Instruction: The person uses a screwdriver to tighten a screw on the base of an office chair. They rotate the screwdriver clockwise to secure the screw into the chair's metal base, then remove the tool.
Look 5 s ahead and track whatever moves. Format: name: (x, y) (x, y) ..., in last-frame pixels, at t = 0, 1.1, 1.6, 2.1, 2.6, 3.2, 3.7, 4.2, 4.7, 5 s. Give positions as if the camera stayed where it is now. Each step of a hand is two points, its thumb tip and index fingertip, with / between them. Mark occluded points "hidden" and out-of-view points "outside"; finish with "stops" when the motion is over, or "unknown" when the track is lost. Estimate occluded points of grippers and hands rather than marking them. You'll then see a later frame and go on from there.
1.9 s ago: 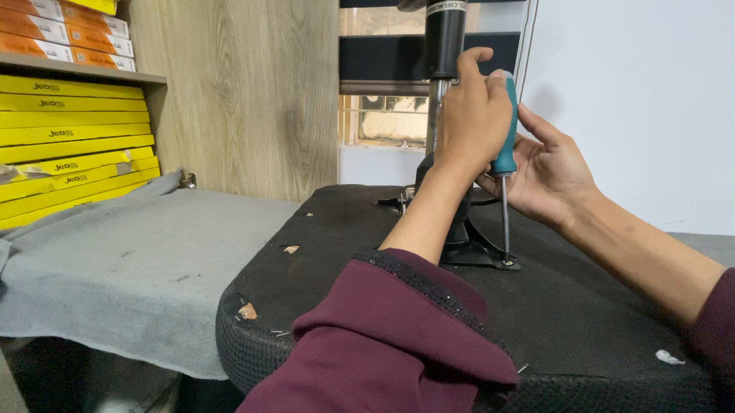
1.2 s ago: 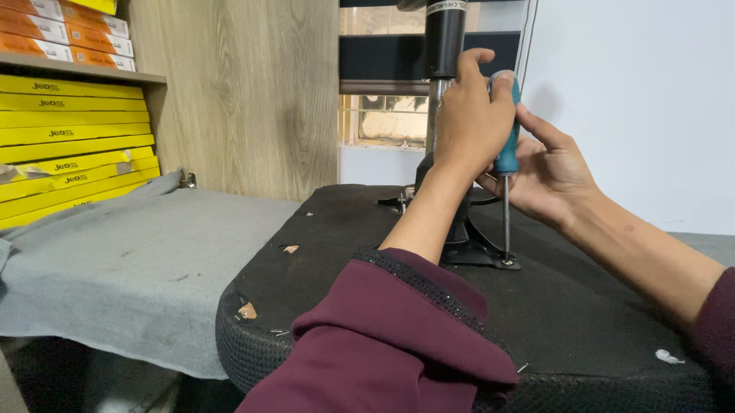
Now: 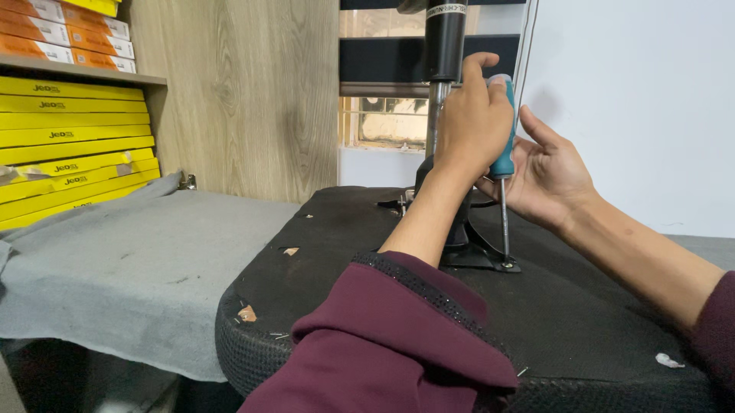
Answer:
left hand: (500, 78)/(489, 56) (503, 72)/(474, 54) (521, 74)/(478, 50) (502, 81)/(475, 67) (510, 80)/(479, 59) (499, 83)/(479, 61) (501, 79)/(480, 60) stops

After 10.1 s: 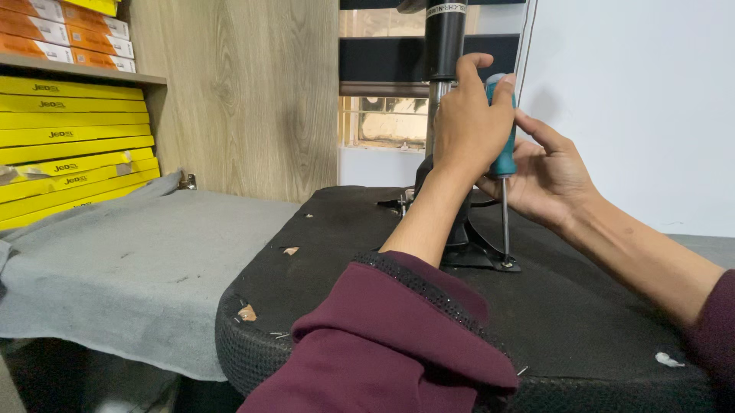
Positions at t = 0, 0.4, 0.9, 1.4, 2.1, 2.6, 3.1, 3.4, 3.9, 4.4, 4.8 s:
left hand: (509, 78)/(483, 59) (510, 79)/(482, 61) (512, 80)/(487, 59) (513, 76)/(495, 68) (511, 74)/(499, 70) (510, 78)/(495, 71) (508, 78)/(497, 73) (506, 76)/(495, 70) stops
right hand: (519, 114)/(477, 133) (516, 113)/(482, 129) (520, 116)/(489, 124) (518, 110)/(487, 122) (522, 106)/(483, 131) stops

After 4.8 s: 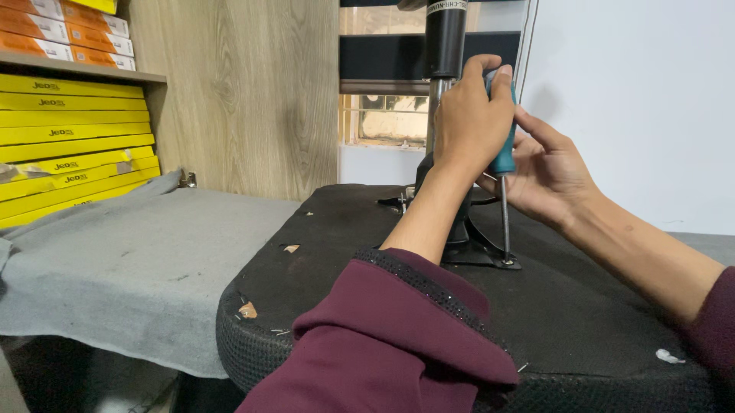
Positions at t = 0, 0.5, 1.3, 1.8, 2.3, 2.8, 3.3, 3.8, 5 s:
left hand: (504, 72)/(494, 64) (505, 73)/(493, 62) (502, 72)/(497, 67) (505, 72)/(493, 61) (509, 72)/(493, 62) (518, 74)/(499, 65) (536, 66)/(515, 63) (504, 59)/(517, 54) (503, 62)/(510, 61)
right hand: (520, 109)/(484, 125) (519, 114)/(485, 125) (522, 108)/(481, 124) (524, 108)/(479, 130) (527, 107)/(490, 124) (526, 113)/(492, 126) (524, 107)/(490, 107) (527, 98)/(494, 118) (525, 102)/(496, 121)

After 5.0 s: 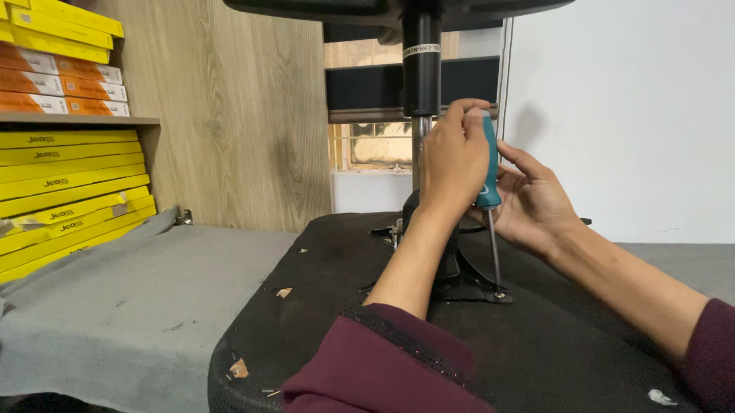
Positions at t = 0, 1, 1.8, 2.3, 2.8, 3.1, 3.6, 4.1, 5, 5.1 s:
left hand: (475, 109)/(483, 105) (497, 118)/(479, 113) (488, 114)/(494, 97) (486, 114)/(491, 99) (477, 102)/(489, 92) (496, 112)/(493, 96) (497, 103)/(491, 96) (487, 112)/(507, 100) (499, 99)/(507, 94) (478, 104)/(498, 102)
right hand: (501, 143)/(475, 161) (509, 146)/(472, 163) (485, 186)/(468, 183) (486, 196)/(484, 195) (495, 179)/(481, 194) (485, 196)/(483, 190) (485, 190)/(467, 187) (506, 180)/(485, 192) (493, 198)/(481, 183) (500, 187)/(479, 187)

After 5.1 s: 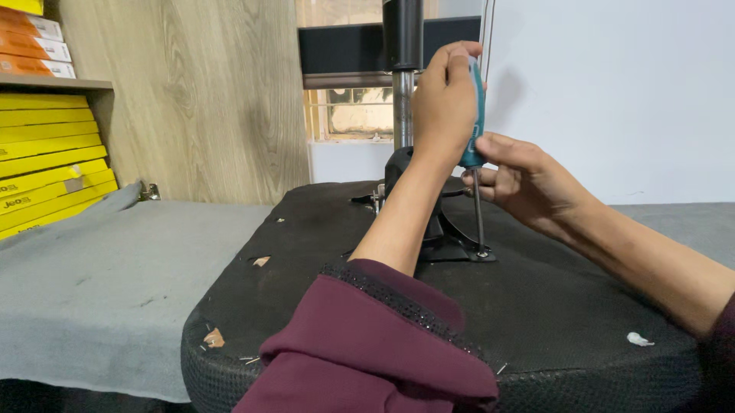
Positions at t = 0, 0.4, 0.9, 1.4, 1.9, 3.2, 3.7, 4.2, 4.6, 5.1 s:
left hand: (459, 53)/(479, 52) (455, 42)/(474, 47) (477, 45)/(465, 48) (459, 52)/(483, 50) (486, 59)/(475, 56) (469, 74)/(449, 60) (502, 64)/(469, 49) (474, 65)/(480, 53) (459, 61)/(468, 45) (472, 65)/(463, 53)
right hand: (481, 141)/(459, 144) (474, 146)/(446, 151) (473, 147)/(451, 143) (477, 145)/(455, 156) (480, 146)/(453, 151) (481, 139)/(480, 155) (482, 145)/(462, 152) (470, 156)/(476, 155) (484, 137)/(470, 146) (468, 147)/(453, 152)

